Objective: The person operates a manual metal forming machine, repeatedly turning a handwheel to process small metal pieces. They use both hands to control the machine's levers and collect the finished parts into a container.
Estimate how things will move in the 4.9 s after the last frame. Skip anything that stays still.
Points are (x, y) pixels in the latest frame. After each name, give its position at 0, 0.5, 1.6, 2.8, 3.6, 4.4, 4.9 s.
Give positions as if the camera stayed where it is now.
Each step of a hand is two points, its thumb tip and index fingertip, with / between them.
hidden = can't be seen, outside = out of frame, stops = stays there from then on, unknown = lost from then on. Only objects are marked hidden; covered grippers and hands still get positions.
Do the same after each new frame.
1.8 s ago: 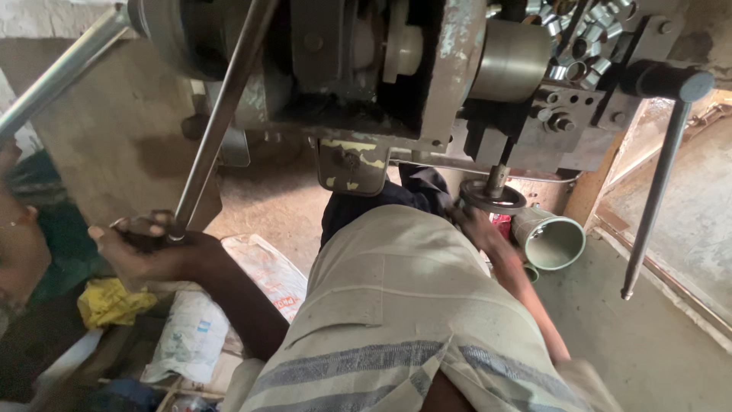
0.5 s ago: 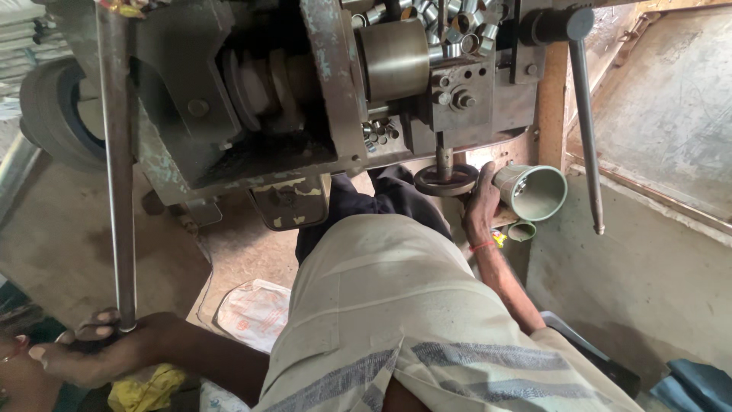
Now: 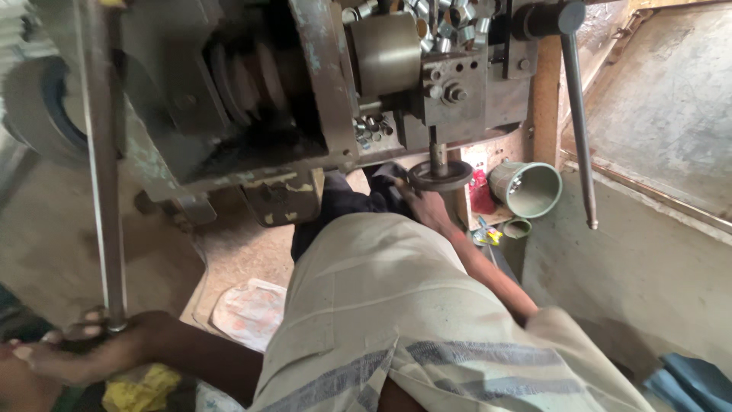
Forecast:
long steel lever: (104, 166) (113, 170) (109, 171) (115, 167) (119, 167) (106, 173) (102, 171)
left hand: (95, 323)/(39, 357) (101, 316)/(57, 335) (88, 323)/(38, 354) (85, 325)/(38, 353) (108, 320)/(57, 346) (74, 326)/(22, 355) (77, 326)/(26, 355)
right hand: (403, 185)/(410, 180) (421, 180)/(411, 175) (485, 156)/(451, 160) (429, 185)/(418, 179) (441, 184)/(431, 176) (474, 176)/(452, 175) (479, 165)/(455, 178)

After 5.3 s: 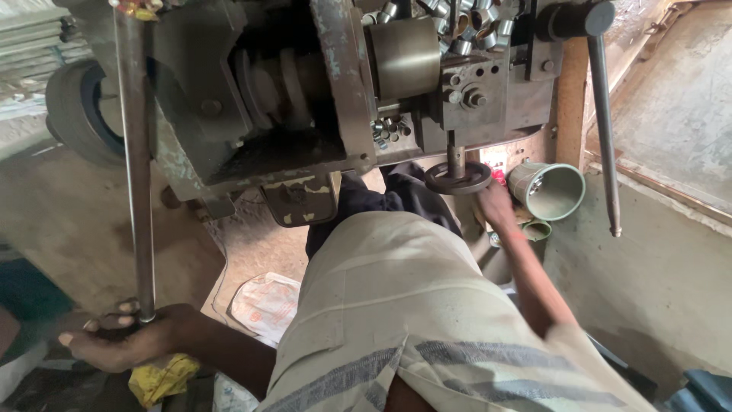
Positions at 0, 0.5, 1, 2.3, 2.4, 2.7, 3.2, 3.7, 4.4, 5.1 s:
left hand: (118, 307)/(78, 339) (138, 308)/(90, 340) (111, 311)/(67, 338) (114, 311)/(73, 335) (124, 306)/(82, 338) (126, 308)/(85, 337) (108, 318)/(70, 334) (124, 305)/(81, 339) (116, 303)/(75, 328) (113, 317)/(73, 332)
right hand: (470, 185)/(465, 183) (457, 187)/(450, 180) (437, 184)/(434, 176) (473, 196)/(461, 193) (437, 211)/(424, 207) (463, 190)/(451, 180) (433, 191)/(432, 187) (512, 164)/(482, 168) (486, 186)/(481, 189) (464, 201)/(455, 193)

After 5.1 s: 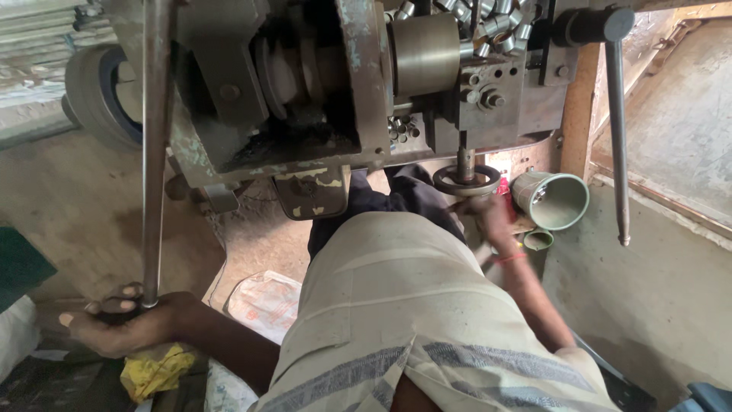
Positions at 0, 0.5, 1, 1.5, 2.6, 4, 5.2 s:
left hand: (112, 305)/(70, 319) (113, 300)/(73, 322) (120, 301)/(84, 325) (126, 295)/(85, 324) (109, 306)/(73, 321) (125, 296)/(86, 321) (115, 297)/(77, 316)
right hand: (469, 203)/(460, 194) (506, 178)/(478, 175) (479, 183)/(463, 195) (452, 206)/(445, 209) (507, 175)/(479, 174) (440, 192)/(442, 180) (478, 185)/(467, 183)

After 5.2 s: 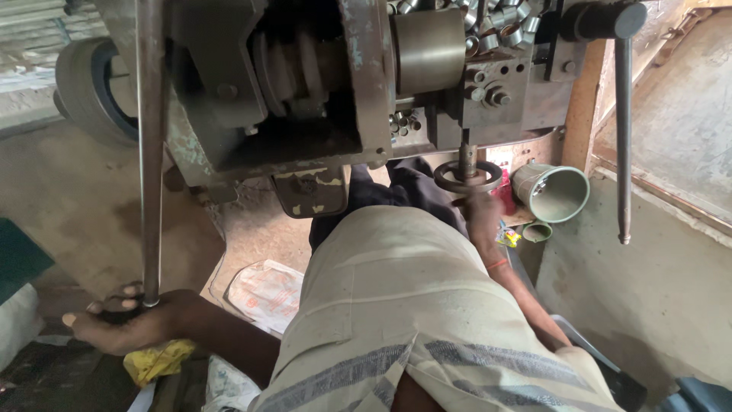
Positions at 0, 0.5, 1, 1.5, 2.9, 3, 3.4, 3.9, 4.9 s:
left hand: (109, 301)/(70, 321) (105, 307)/(67, 326) (105, 308)/(66, 323) (114, 302)/(75, 324) (123, 304)/(84, 319) (87, 328)/(69, 311) (89, 334)/(72, 329) (102, 310)/(61, 326) (126, 296)/(74, 318)
right hand: (476, 183)/(465, 180) (445, 214)/(441, 212) (436, 197)/(434, 191) (478, 176)/(460, 178) (470, 189)/(468, 176) (454, 187)/(454, 175) (449, 179)/(445, 176) (515, 169)/(482, 169) (445, 187)/(438, 175)

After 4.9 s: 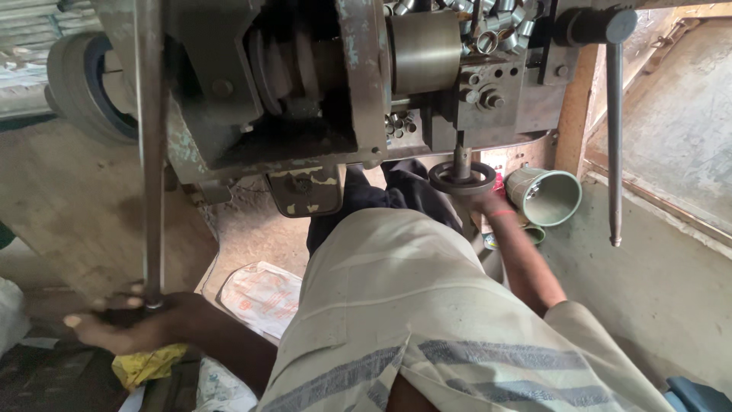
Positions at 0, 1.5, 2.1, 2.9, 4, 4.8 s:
left hand: (127, 293)/(74, 314) (117, 296)/(68, 325) (128, 294)/(79, 312) (112, 298)/(66, 318) (117, 295)/(73, 322) (108, 305)/(70, 319)
right hand: (446, 188)/(440, 175) (454, 187)/(454, 181) (461, 191)/(446, 183) (448, 196)/(444, 187) (483, 203)/(471, 196) (466, 183)/(463, 177)

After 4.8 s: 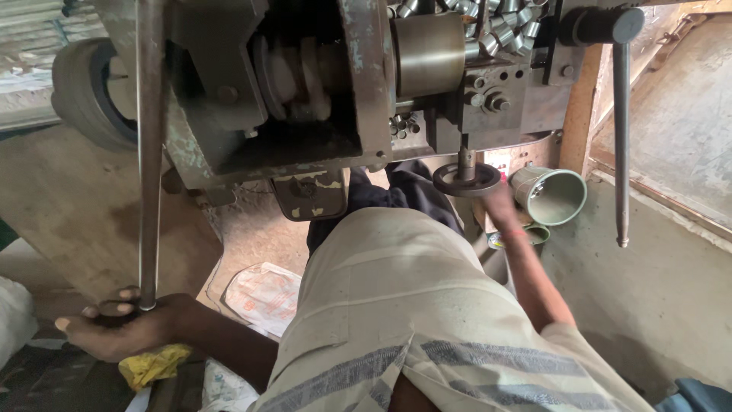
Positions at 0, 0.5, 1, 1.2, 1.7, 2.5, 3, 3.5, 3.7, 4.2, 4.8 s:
left hand: (110, 307)/(72, 321) (131, 302)/(75, 323) (109, 300)/(90, 307) (105, 305)/(66, 319) (121, 305)/(84, 317) (93, 311)/(76, 317) (121, 299)/(81, 326) (123, 302)/(76, 325) (135, 306)/(84, 333) (105, 308)/(60, 323) (119, 296)/(75, 323)
right hand: (468, 182)/(465, 176) (516, 171)/(485, 175) (448, 189)/(452, 182) (463, 184)/(464, 176) (473, 187)/(458, 179) (508, 176)/(480, 174) (498, 177)/(477, 181) (477, 204)/(466, 202) (454, 187)/(438, 179) (481, 192)/(471, 189) (519, 174)/(486, 174)

